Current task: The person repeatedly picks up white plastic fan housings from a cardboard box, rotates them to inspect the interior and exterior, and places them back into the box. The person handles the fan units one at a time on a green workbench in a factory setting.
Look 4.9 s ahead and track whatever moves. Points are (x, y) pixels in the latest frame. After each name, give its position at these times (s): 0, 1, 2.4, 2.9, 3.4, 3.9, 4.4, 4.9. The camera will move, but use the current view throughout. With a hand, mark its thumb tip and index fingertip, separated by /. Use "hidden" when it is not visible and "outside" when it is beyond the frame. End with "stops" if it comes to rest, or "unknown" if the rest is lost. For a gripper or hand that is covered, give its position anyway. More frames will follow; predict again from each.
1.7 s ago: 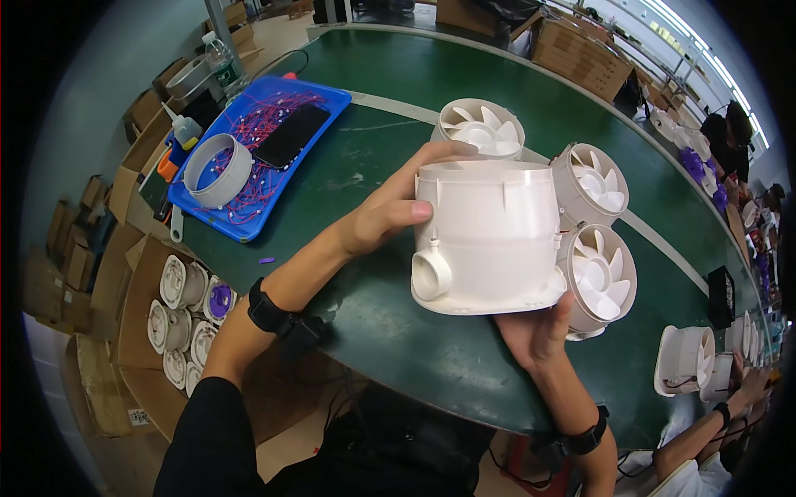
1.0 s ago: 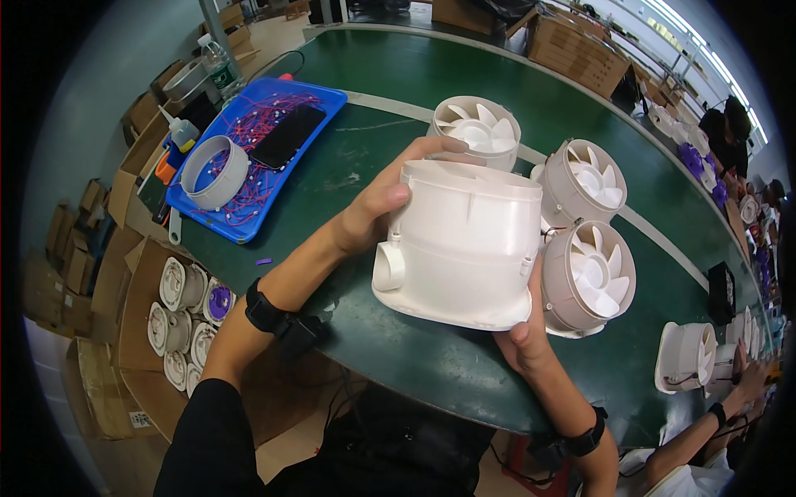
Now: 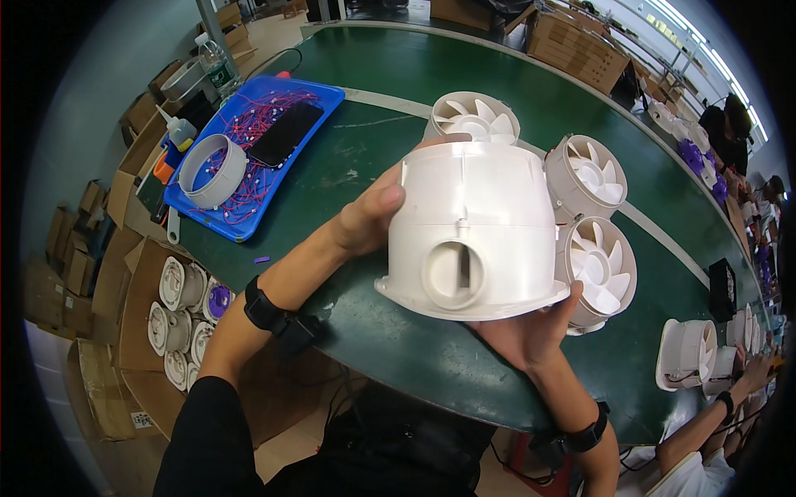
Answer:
white plastic fan housing: (473, 231) (443, 206) (498, 211) (477, 224) (494, 218) (488, 223) (480, 225) (478, 227)
left hand: (397, 186)/(462, 144) (380, 123)/(431, 126) (451, 197)/(453, 134) (465, 244)/(454, 144) (447, 246)/(463, 139) (434, 165)/(456, 143) (463, 236)/(454, 143) (434, 178)/(452, 148)
right hand: (589, 277)/(480, 238) (537, 268)/(495, 227) (568, 287)/(509, 234) (513, 298)/(533, 224) (538, 292)/(527, 232) (522, 302)/(540, 225) (494, 301)/(544, 217) (483, 308)/(544, 216)

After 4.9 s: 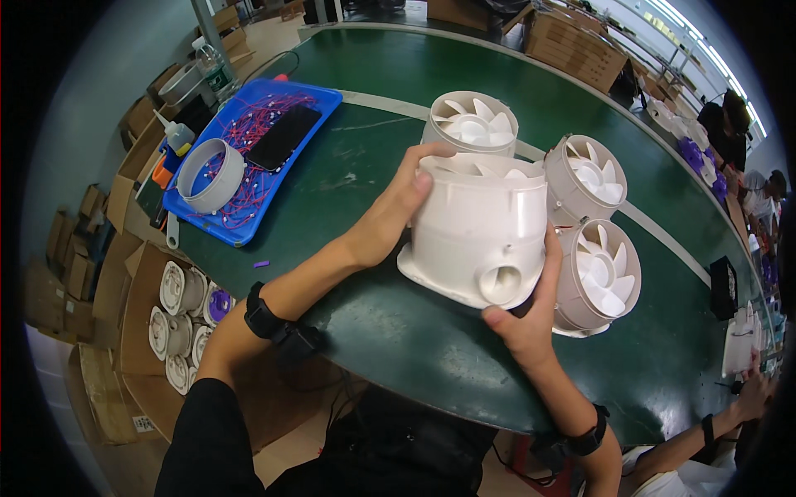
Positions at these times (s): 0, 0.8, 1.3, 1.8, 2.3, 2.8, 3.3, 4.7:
white plastic fan housing: (478, 230) (463, 248) (466, 240) (458, 233) (451, 236) (460, 225) (452, 272) (481, 271)
left hand: (433, 181)/(451, 150) (419, 165)/(459, 157) (410, 157)/(453, 163) (401, 151)/(445, 153) (399, 156)/(441, 149) (404, 164)/(431, 130) (410, 201)/(438, 141) (459, 267)/(486, 196)
right hand: (483, 311)/(545, 218) (444, 340)/(507, 260) (453, 331)/(483, 271) (453, 323)/(509, 235) (452, 325)/(499, 245) (450, 329)/(565, 222) (510, 354)/(538, 216) (478, 328)/(553, 221)

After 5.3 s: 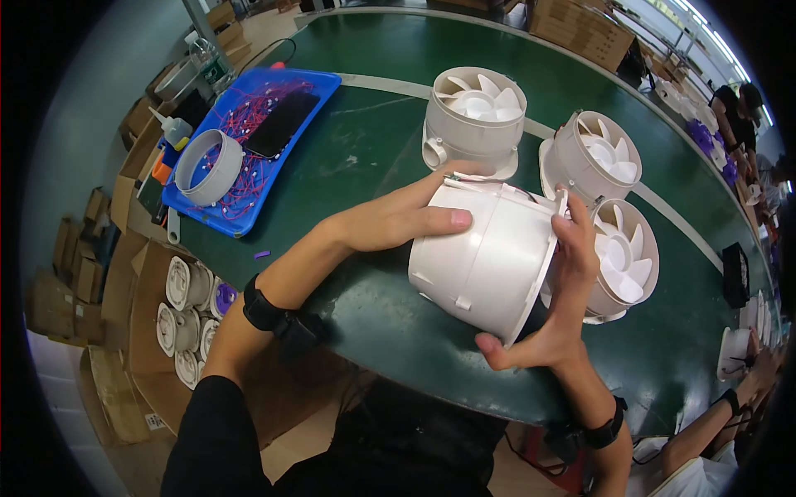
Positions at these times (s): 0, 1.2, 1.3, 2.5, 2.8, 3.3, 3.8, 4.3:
white plastic fan housing: (486, 257) (489, 229) (489, 234) (499, 237) (456, 210) (447, 222) (512, 241) (604, 275)
white plastic fan housing: (474, 122) (474, 122) (474, 122) (474, 122) (474, 122) (474, 122) (474, 122) (618, 174)
white plastic fan housing: (592, 157) (592, 157) (592, 157) (592, 157) (592, 157) (592, 157) (592, 157) (678, 226)
white plastic fan housing: (617, 260) (617, 260) (617, 260) (617, 260) (617, 260) (617, 260) (617, 260) (665, 312)
left hand: (470, 220)/(490, 169) (443, 272)/(475, 137) (444, 269)/(477, 143) (439, 282)/(476, 127) (435, 248)/(480, 137) (463, 181)/(500, 120) (529, 195)/(551, 140) (640, 238)/(648, 195)
right hand: (478, 333)/(555, 221) (497, 316)/(583, 180) (497, 312)/(568, 184) (526, 301)/(546, 203) (509, 255)/(519, 223) (554, 255)/(571, 230) (561, 213)/(582, 166) (661, 248)/(679, 218)

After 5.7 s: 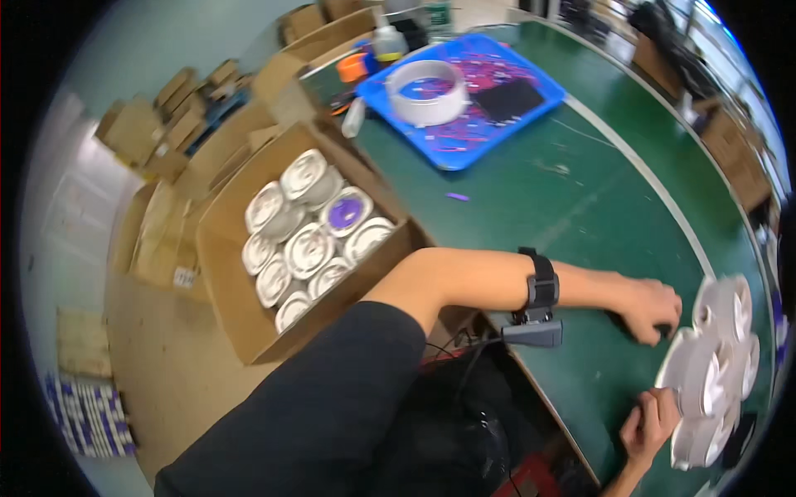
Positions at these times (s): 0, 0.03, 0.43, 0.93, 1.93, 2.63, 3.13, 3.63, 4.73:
white plastic fan housing: (274, 211) (274, 211) (274, 211) (265, 221) (669, 238) (674, 253) (670, 244) (674, 244) (664, 201)
left hand: (647, 340)/(664, 331) (643, 345)/(660, 336) (404, 224)/(417, 221) (281, 240)/(263, 226) (641, 170)/(667, 195) (638, 278)/(652, 199) (648, 247)/(646, 191) (648, 236)/(643, 190) (630, 160)/(660, 188)
right hand: (646, 405)/(650, 395) (632, 404)/(636, 395) (632, 399)/(630, 391) (635, 392)/(634, 391) (644, 304)/(664, 284) (687, 279)/(677, 258) (672, 281)/(677, 255) (683, 281)/(679, 252) (702, 298)/(687, 260)

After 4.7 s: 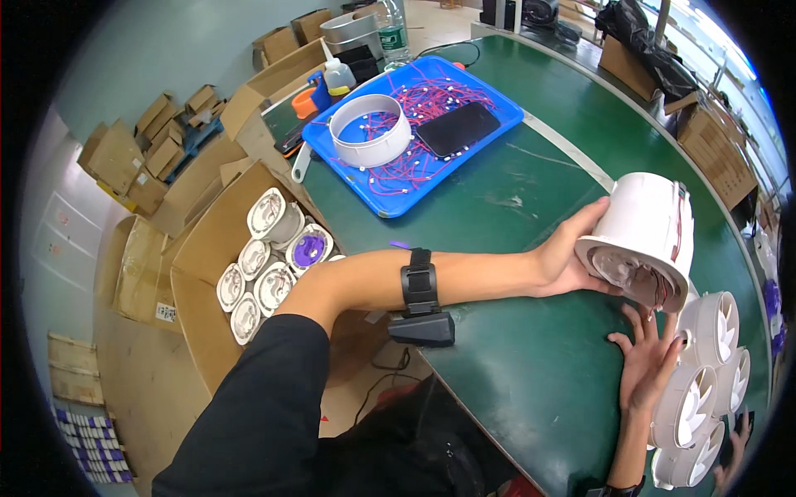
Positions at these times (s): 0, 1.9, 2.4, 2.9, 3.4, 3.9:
white plastic fan housing: (639, 240) (641, 293) (642, 292) (641, 294) stops
left hand: (602, 194)/(639, 221) (622, 271)/(626, 236) (623, 266)/(629, 235) (615, 269)/(625, 237) unknown
right hand: (680, 339)/(668, 293) (663, 363)/(647, 301) unknown

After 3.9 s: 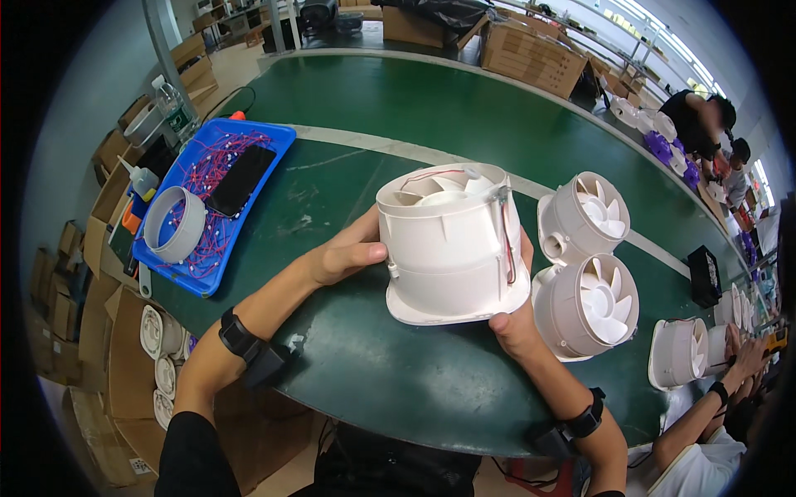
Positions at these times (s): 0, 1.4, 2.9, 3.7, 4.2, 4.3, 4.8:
white plastic fan housing: (453, 245) (451, 232) (486, 241) (475, 244) (465, 225) (464, 225) (463, 208)
left hand: (381, 253)/(417, 195) (423, 243)/(400, 169) (434, 315)/(413, 170) (431, 316)/(407, 168) (433, 300)/(401, 168) (432, 300)/(402, 168) (423, 266)/(398, 156)
right hand: (493, 322)/(512, 218) (483, 308)/(526, 209) (575, 253)/(500, 224) (564, 250)/(498, 225) (506, 300)/(536, 209) (501, 299)/(532, 209) (527, 273)/(523, 216)

